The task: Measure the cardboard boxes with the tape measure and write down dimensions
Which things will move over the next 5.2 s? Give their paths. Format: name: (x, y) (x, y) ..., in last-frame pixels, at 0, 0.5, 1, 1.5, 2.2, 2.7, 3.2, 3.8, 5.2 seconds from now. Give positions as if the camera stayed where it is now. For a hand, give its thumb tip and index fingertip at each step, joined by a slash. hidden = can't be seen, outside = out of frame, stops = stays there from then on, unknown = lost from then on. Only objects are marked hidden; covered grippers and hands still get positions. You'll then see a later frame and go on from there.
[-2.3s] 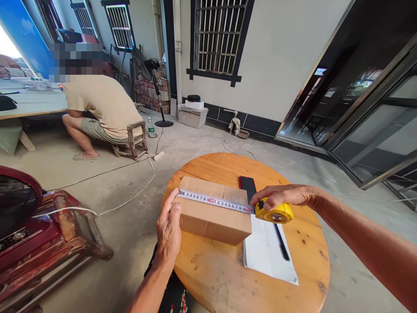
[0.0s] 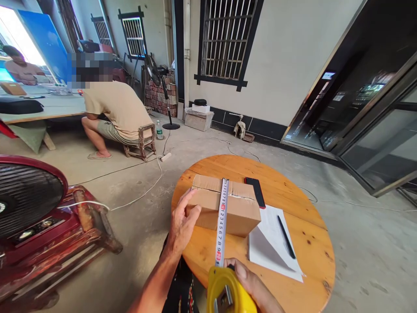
brown cardboard box: (223, 205) (223, 204) (211, 207) (213, 205) (214, 205) (214, 204) (210, 197) stops
yellow tape measure: (228, 293) (245, 265) (259, 241) (252, 273) (230, 284) (228, 288) (252, 312) (206, 194) (207, 183)
black pen: (286, 237) (286, 237) (286, 237) (286, 237) (286, 237) (286, 237) (286, 237) (286, 237) (340, 262)
left hand: (197, 205)/(195, 189) (197, 206)/(188, 187) (186, 212)/(181, 197) (191, 221)/(186, 202) (191, 219)/(187, 202) (192, 219)/(188, 201) (172, 212)/(174, 202) (192, 216)/(189, 198) (264, 263)/(265, 265)

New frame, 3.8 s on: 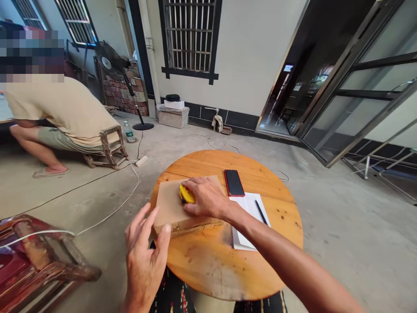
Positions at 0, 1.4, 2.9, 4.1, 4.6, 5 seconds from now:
yellow tape measure: (187, 194) (188, 182) stops
black pen: (261, 213) (308, 232) (264, 222) (259, 226) stops
left hand: (169, 221)/(165, 203) (248, 249)/(250, 250) (240, 236)/(244, 234) stops
right hand: (189, 210)/(185, 188) (314, 241)/(303, 229) (248, 214)/(246, 219) (243, 218)/(240, 221) stops

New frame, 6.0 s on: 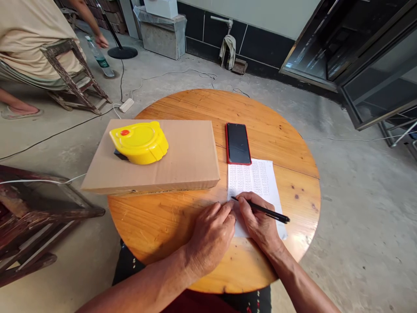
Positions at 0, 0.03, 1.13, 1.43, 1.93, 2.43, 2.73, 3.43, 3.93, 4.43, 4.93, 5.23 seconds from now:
black pen: (262, 209) (262, 209) (265, 207) (264, 207) (263, 207) (263, 208) (265, 207) (265, 208) (267, 207) (270, 206) (267, 206) (266, 207)
right hand: (241, 199)/(236, 202) (241, 199)/(236, 202) (244, 197)/(240, 200) (244, 198)/(239, 201) (243, 198)/(238, 201) (243, 198)/(239, 203) (245, 198)/(240, 202) (244, 199)/(240, 202) (246, 198)/(241, 202) (250, 196)/(245, 201) (247, 197)/(243, 201) (246, 197)/(242, 201)

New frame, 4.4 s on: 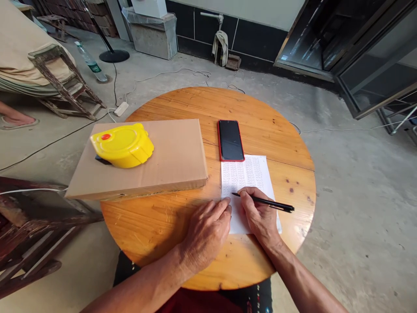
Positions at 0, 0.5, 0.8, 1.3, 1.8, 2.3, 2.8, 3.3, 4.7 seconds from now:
black pen: (263, 201) (261, 201) (260, 202) (261, 202) (271, 198) (273, 198) (265, 202) (247, 195) (246, 180)
left hand: (226, 215)/(233, 209) (226, 215)/(233, 211) (225, 215)/(233, 209) (225, 215)/(233, 211) (225, 216)/(234, 209) (225, 217)/(233, 211) (225, 217)/(233, 211) (225, 218)/(232, 214) (229, 223)/(233, 220)
right hand: (242, 192)/(239, 197) (240, 193)/(236, 197) (239, 194)/(235, 198) (240, 194)/(236, 199) (248, 188)/(244, 192) (250, 190)/(247, 196) (244, 194)/(240, 198) (256, 192)/(242, 178) (259, 217)/(264, 198)

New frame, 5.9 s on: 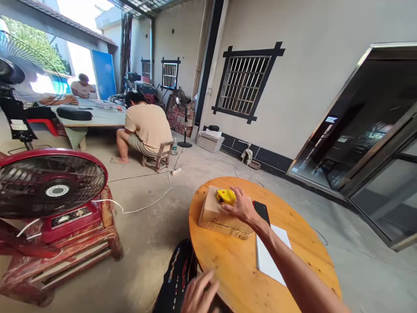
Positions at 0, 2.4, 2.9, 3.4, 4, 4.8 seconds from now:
brown cardboard box: (225, 215) (225, 215) (225, 215) (236, 224) (234, 223) (240, 219)
yellow tape measure: (226, 197) hidden hidden hidden (296, 231) (275, 290)

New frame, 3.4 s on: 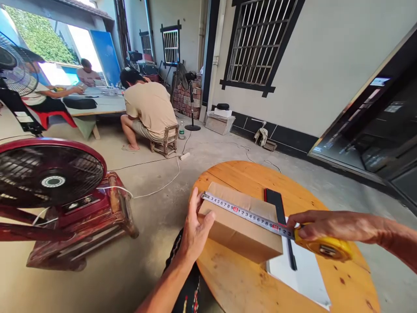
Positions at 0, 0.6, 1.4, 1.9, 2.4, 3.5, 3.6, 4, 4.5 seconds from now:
brown cardboard box: (240, 223) (239, 221) (246, 218) (245, 217) (246, 218) (237, 214) (237, 215) (237, 215) (242, 208)
yellow tape measure: hidden (326, 242) outside outside outside (260, 303) (261, 307) (261, 311) outside
left hand: (210, 211)/(197, 190) (213, 210)/(209, 195) (224, 222)/(220, 202) (224, 222)/(219, 203) (221, 222)/(206, 196) (213, 225)/(207, 203) (213, 225)/(208, 203) (214, 225)/(208, 203) (208, 219)/(201, 197)

